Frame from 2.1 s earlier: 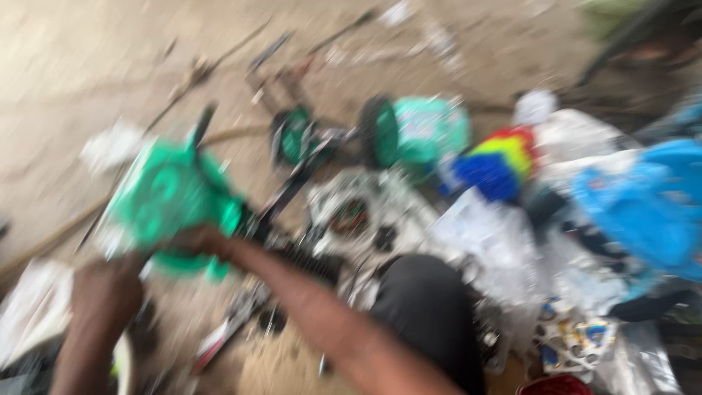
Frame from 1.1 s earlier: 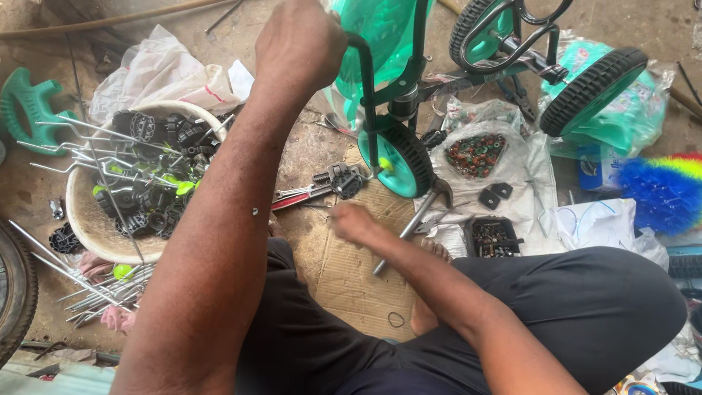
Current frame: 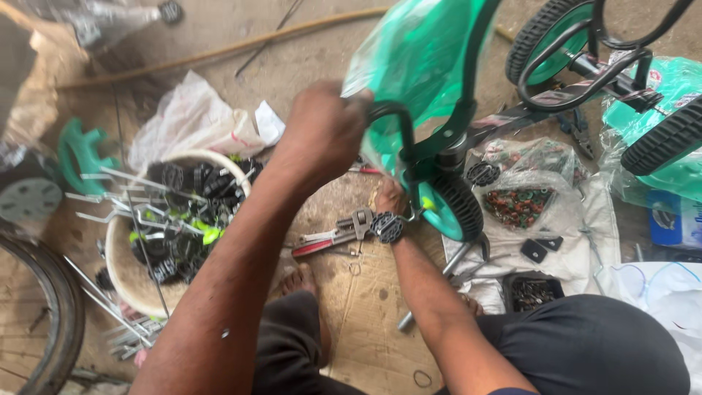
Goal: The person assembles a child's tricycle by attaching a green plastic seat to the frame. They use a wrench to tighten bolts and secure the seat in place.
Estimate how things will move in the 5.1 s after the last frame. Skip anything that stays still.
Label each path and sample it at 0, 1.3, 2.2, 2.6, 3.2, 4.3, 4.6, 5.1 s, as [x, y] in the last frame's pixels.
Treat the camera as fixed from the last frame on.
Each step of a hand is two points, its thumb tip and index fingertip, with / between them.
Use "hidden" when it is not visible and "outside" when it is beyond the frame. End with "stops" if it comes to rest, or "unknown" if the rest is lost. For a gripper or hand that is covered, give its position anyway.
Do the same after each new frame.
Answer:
green and black child's tricycle: [477, 129] [528, 137] [506, 137] [503, 134] [500, 150] [496, 154] [499, 152] [497, 157]
left hand: [369, 90]/[360, 114] [382, 100]/[359, 123] [377, 102]/[355, 119] [367, 98]/[350, 138] [370, 100]/[357, 135] [369, 101]/[350, 127] [369, 104]/[352, 127] [378, 116]/[354, 144]
right hand: [385, 180]/[385, 176] [475, 156]/[472, 144] [375, 139]/[376, 102] [372, 128]/[368, 97] [380, 137]/[376, 116] [376, 141]/[376, 117] [377, 140]/[379, 117] [380, 149]/[378, 128]

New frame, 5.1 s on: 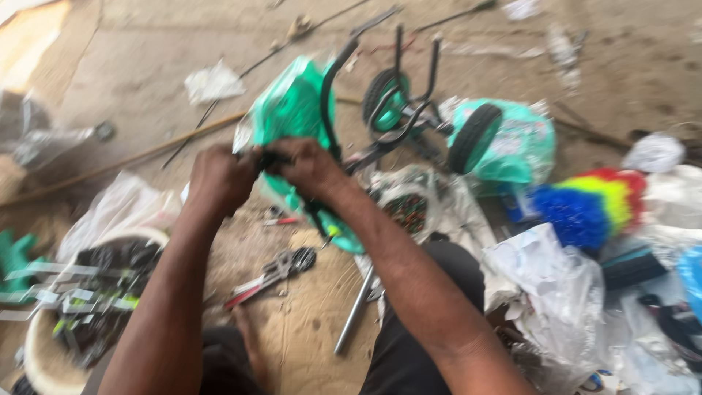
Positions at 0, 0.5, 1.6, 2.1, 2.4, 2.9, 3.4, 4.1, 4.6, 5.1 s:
green and black child's tricycle: [353, 162] [358, 156] [350, 163] [349, 158] [347, 158] [351, 159] [351, 157] [341, 167] [332, 173] [331, 174]
left hand: [257, 148]/[247, 172] [280, 152]/[267, 169] [265, 141]/[255, 160] [259, 135]/[255, 162] [258, 134]/[253, 163] [258, 134]/[252, 163] [248, 137]/[246, 171] [201, 152]/[203, 184] [191, 173]/[191, 196] [188, 168]/[191, 189]
right hand: [268, 172]/[262, 157] [283, 167]/[284, 151] [276, 163]/[276, 149] [274, 163]/[272, 145] [276, 167]/[269, 139] [269, 169]/[271, 141] [273, 170]/[270, 141] [226, 170]/[228, 160] [215, 186]/[218, 177] [214, 187]/[215, 178]

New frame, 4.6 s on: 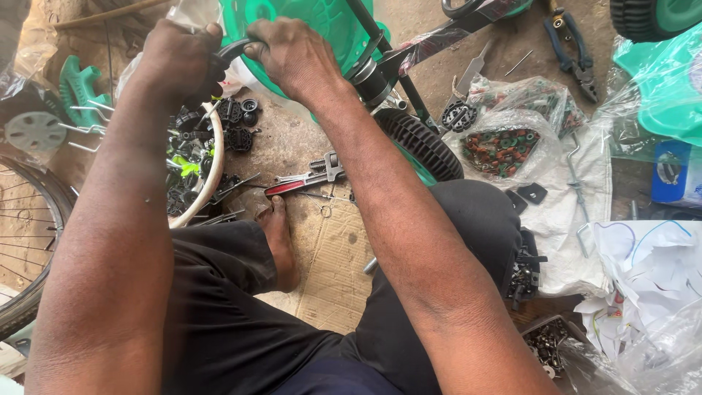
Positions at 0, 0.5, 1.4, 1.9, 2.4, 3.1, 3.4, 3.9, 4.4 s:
green and black child's tricycle: [400, 60] [398, 62] [396, 59] [398, 61] [396, 66] [454, 57] [468, 62] [465, 58] [467, 46]
left hand: [219, 24]/[219, 57] [212, 15]/[217, 46] [217, 28]/[217, 54] [219, 25]/[219, 62] [223, 38]/[217, 58] [316, 62]/[295, 47] [325, 60]/[305, 43] [314, 32]/[302, 20] [288, 46]/[249, 45]
right hand: [248, 49]/[253, 37] [245, 49]/[249, 38] [245, 49]/[248, 37] [243, 50]/[247, 37] [246, 53]/[254, 43] [332, 56]/[333, 23] [360, 35]/[351, 6] [326, 24]/outside [279, 9]/[268, 9]

